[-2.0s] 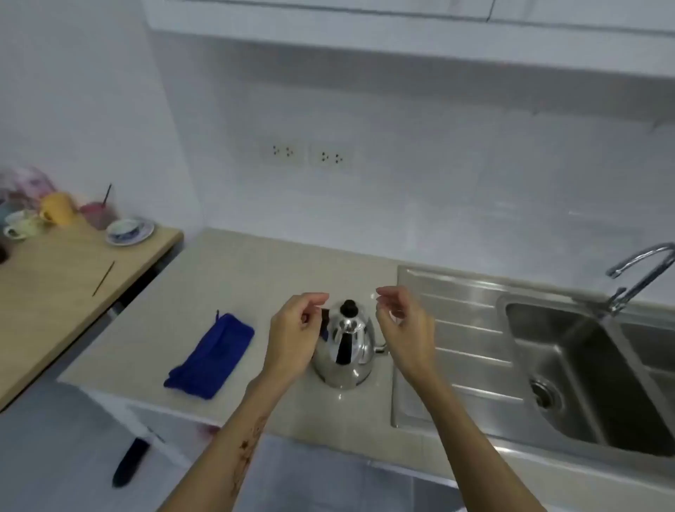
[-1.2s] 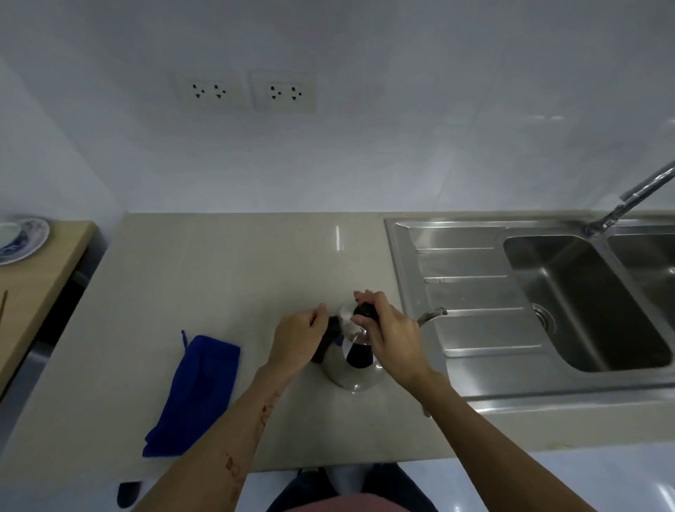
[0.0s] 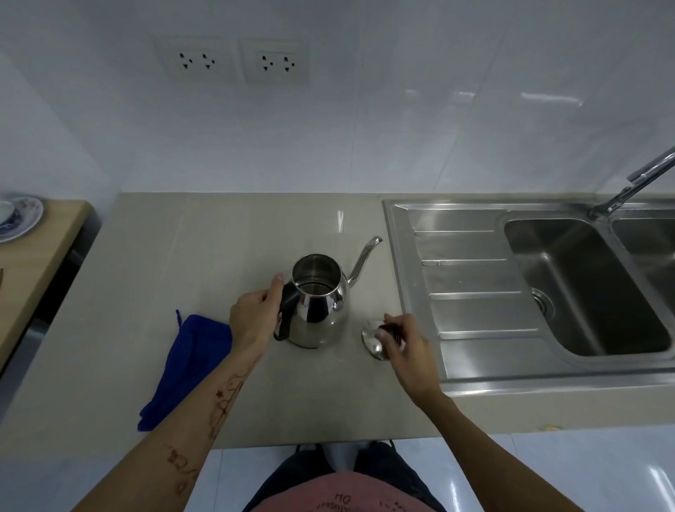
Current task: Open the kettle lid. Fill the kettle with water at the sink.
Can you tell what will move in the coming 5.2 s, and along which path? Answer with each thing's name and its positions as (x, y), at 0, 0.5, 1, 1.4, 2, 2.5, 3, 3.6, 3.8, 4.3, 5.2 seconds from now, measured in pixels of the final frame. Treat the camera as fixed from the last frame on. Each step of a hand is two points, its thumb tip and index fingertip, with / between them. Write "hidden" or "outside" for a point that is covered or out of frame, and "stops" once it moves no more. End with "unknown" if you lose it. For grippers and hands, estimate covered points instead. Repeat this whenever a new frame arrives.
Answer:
steel gooseneck kettle: (316, 307) (324, 307) (446, 272) (576, 256) (623, 230) (624, 222) (622, 216) (619, 217) (619, 216) (610, 222) (604, 222)
steel kettle lid with black knob: (380, 338) (376, 357) stops
chrome faucet lever: (617, 201) (617, 201) (617, 201) (617, 201) (632, 200) (615, 204) (606, 204) (598, 203) (603, 200) (626, 198) (635, 191)
left hand: (279, 274)/(283, 312) (288, 273)/(288, 310) (439, 220)/(416, 261) (585, 199)/(553, 238) (623, 181)/(610, 216) (620, 178)/(613, 211) (612, 176)/(602, 210) (610, 177)/(605, 209) (609, 177)/(603, 210) (597, 178)/(592, 206) (593, 178)/(590, 205)
right hand: (378, 331)/(386, 326) (372, 354)/(384, 331) (521, 275)/(517, 279) (670, 245)/(662, 253) (667, 204)/(657, 188) (653, 208)/(634, 178) (633, 215)/(622, 177) (618, 212)/(605, 175) (624, 215)/(614, 178) (657, 204)/(637, 190) (663, 198)/(642, 191)

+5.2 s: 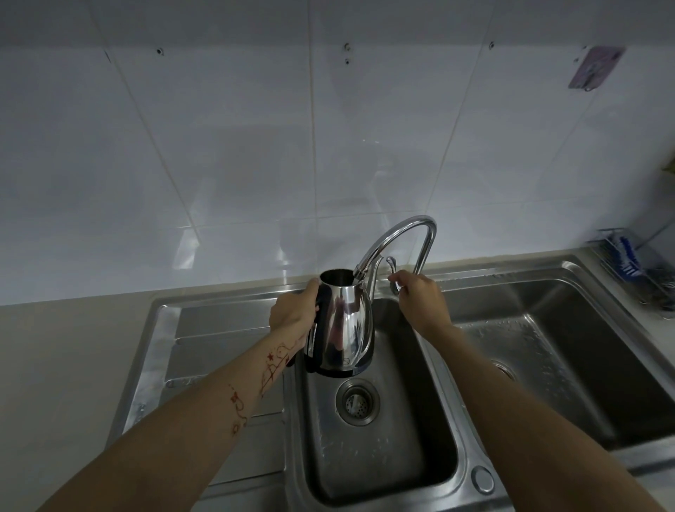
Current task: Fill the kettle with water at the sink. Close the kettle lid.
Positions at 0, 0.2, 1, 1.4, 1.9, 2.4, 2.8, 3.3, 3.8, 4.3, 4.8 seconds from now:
steel gooseneck kettle: (340, 324) (336, 325) (338, 325) (327, 335) (335, 327) (337, 322) (331, 343) (180, 419) outside outside outside
left hand: (314, 275)/(316, 306) (312, 276)/(314, 307) (314, 278)/(315, 309) (302, 286)/(303, 324) (317, 281)/(315, 312) (314, 280)/(311, 318) (309, 292)/(307, 325) (140, 364)/(145, 404) outside outside outside
right hand: (409, 287)/(393, 279) (405, 286)/(390, 277) (403, 288)/(387, 278) (401, 287)/(386, 278) (404, 284)/(397, 265) (408, 289)/(402, 269) (414, 321)/(403, 289) (305, 350)/(290, 338) (111, 398)/(95, 386) (31, 477)/(29, 462) outside

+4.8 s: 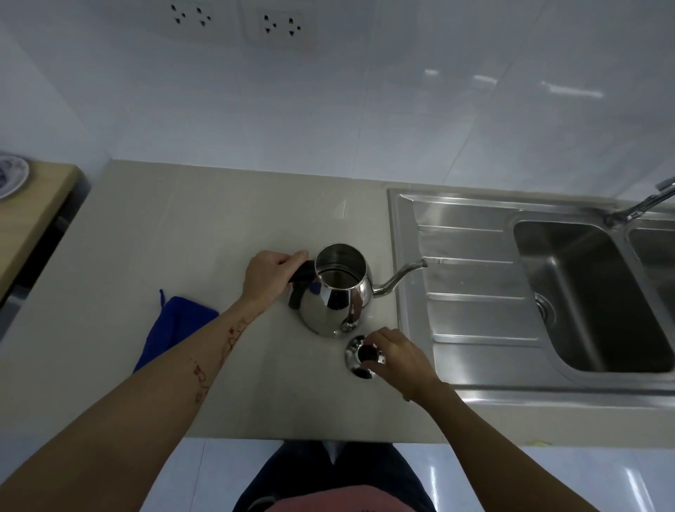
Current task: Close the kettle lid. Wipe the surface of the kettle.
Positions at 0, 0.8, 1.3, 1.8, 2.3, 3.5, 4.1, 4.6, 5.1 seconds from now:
steel kettle lid with black knob: (364, 356) (335, 253) (340, 263) (338, 264) (339, 265) (333, 267) stops
blue cloth: (172, 330) (172, 330) (172, 330) (172, 330) (172, 330) (188, 349) (202, 317) (409, 226) (335, 238)
left hand: (304, 251)/(296, 282) (293, 241)/(293, 273) (319, 259)/(292, 278) (320, 253)/(291, 277) (321, 255)/(291, 274) (171, 373)/(138, 375) (167, 320)/(188, 312) (290, 248)/(294, 249) (300, 253)/(294, 278)
right hand: (364, 364)/(367, 346) (336, 249)/(342, 234) (336, 260)/(349, 246) (332, 271)/(337, 239) (337, 262)/(338, 242) (198, 353)/(188, 328) (186, 311)/(196, 304) (415, 251)/(429, 209) (345, 234)/(342, 216)

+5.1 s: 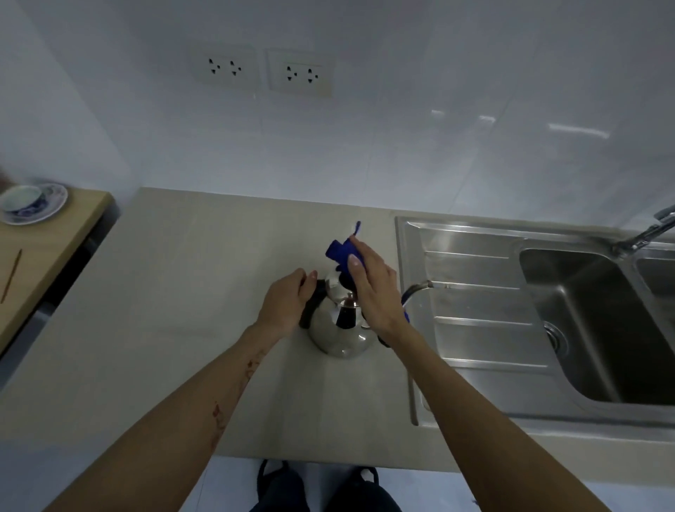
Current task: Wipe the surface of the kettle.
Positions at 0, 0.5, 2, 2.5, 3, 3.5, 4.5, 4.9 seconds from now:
steel gooseneck kettle: (343, 321) (337, 306) (342, 253) (346, 249) (350, 243) (336, 266) (329, 258) (333, 270)
steel kettle lid with black knob: (342, 286) (337, 267) (344, 195) (346, 187) (351, 178) (345, 189) (317, 183) (319, 192)
blue cloth: (346, 259) (351, 282) (345, 305) (327, 292) (327, 296) (360, 289) (372, 288) (412, 217)
left hand: (313, 273)/(306, 296) (320, 275)/(316, 301) (301, 213)/(290, 232) (304, 205)/(284, 223) (304, 193)/(282, 214) (299, 197)/(276, 224) (278, 211)/(265, 236) (277, 217)/(263, 243)
right hand: (355, 254)/(353, 238) (363, 280)/(378, 259) (341, 327)/(314, 313) (342, 309)/(334, 273) (338, 313)/(335, 276) (363, 273)/(400, 236) (385, 267)/(405, 242) (420, 204)/(439, 175)

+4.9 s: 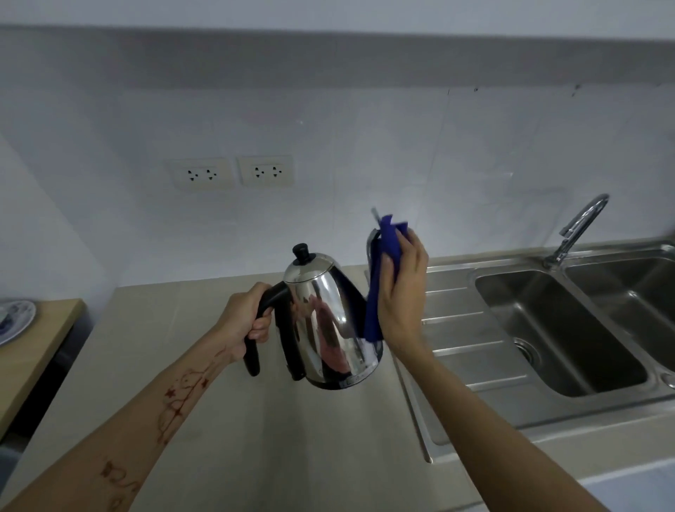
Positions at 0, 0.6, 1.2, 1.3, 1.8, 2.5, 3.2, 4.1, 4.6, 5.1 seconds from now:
steel gooseneck kettle: (327, 325) (325, 333) (325, 336) (331, 337) (323, 327) (310, 323) (329, 332) (333, 362) (323, 380) (317, 385)
blue cloth: (384, 269) (367, 273) (367, 289) (365, 266) (387, 317) (334, 317) (334, 282) (347, 312) (353, 334) (339, 339)
left hand: (271, 290)/(264, 313) (268, 297)/(260, 319) (270, 297)/(264, 321) (273, 301)/(267, 323) (263, 293)/(254, 318) (261, 292)/(253, 315) (280, 296)/(281, 315) (280, 314)/(289, 349) (286, 334)/(289, 371) (267, 345)/(276, 376)
right hand: (386, 258)/(394, 234) (369, 276)/(369, 248) (373, 305)/(361, 284) (373, 293)/(359, 270) (389, 291)/(387, 282) (334, 322)/(342, 291) (327, 252)/(338, 243) (293, 304)/(302, 298) (302, 325)/(306, 312) (325, 304)/(333, 297)

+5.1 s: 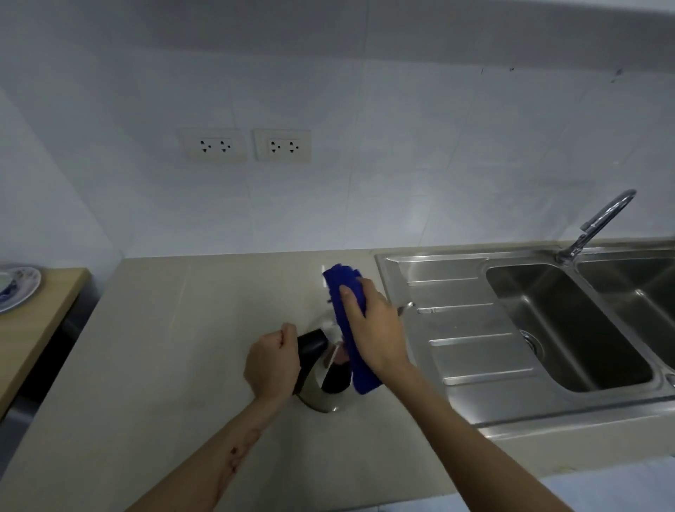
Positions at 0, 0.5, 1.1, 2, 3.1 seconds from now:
steel gooseneck kettle: (331, 369) (317, 328) (311, 333) (295, 307) (288, 263)
steel kettle lid with black knob: hidden (317, 276) (301, 289) (298, 271) (288, 231)
blue cloth: (348, 322) (337, 340) (380, 399) (390, 419) (390, 419)
left hand: (282, 326)/(290, 358) (270, 296)/(273, 313) (256, 306)/(256, 322) (258, 273)/(257, 289) (245, 222)/(255, 240)
right hand: (346, 289)/(352, 282) (335, 356)/(344, 318) (375, 384)/(387, 354) (335, 286)/(340, 279) (324, 248)/(330, 247)

